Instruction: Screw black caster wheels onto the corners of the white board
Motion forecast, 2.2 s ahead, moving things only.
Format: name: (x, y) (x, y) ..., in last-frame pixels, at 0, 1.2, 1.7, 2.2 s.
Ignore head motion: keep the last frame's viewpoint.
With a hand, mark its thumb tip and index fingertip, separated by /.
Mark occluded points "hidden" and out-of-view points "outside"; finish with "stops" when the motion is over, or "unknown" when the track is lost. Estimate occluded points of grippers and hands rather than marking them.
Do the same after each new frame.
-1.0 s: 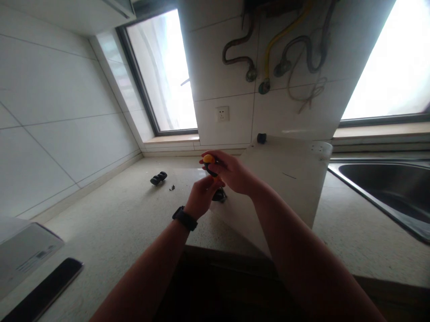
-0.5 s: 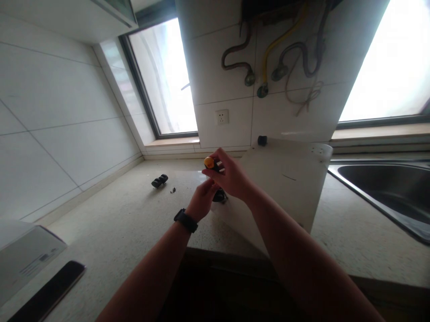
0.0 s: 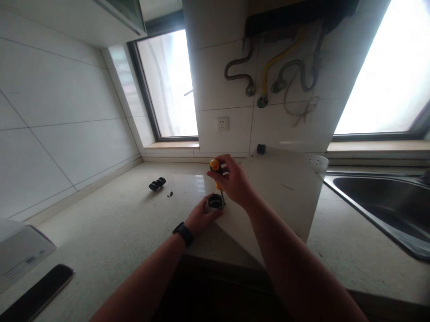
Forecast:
orange and black screwdriver: (218, 177) hidden (329, 246) (329, 265)
white board: (274, 201) (270, 207) (269, 210) (271, 213)
black caster wheel: (215, 202) (214, 202) (214, 196) (209, 191)
left hand: (221, 213)/(216, 194) (220, 212)/(217, 196) (215, 205)/(213, 192) (207, 198)/(207, 189)

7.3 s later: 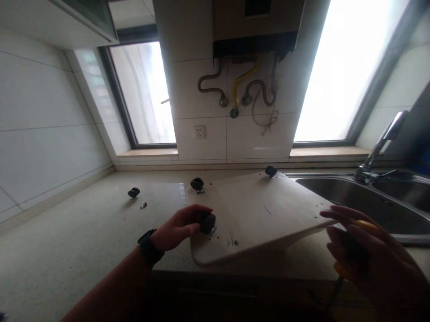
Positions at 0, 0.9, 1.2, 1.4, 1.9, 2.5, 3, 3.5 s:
orange and black screwdriver: (345, 265) (213, 215) (211, 213) (212, 215) (215, 214) stops
left hand: (202, 227)/(211, 211) (201, 218)/(205, 204) (200, 218)/(204, 207) (202, 223)/(204, 205) (205, 234)/(208, 208) stops
right hand: (340, 220)/(325, 212) (211, 228)/(206, 213) (207, 228)/(206, 208) (209, 230)/(203, 211) (211, 227)/(205, 211) (209, 231)/(212, 216) stops

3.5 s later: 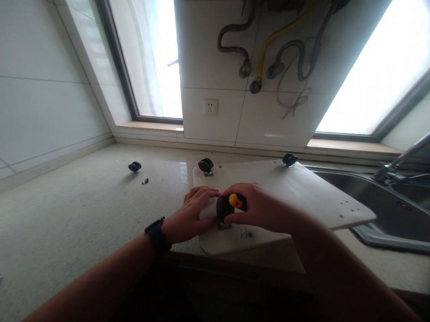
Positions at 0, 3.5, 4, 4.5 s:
small screw: hidden (222, 222) (242, 246) (239, 248)
left hand: (218, 220)/(223, 197) (219, 225)/(219, 220) (235, 251)/(243, 239) (236, 254)/(249, 243)

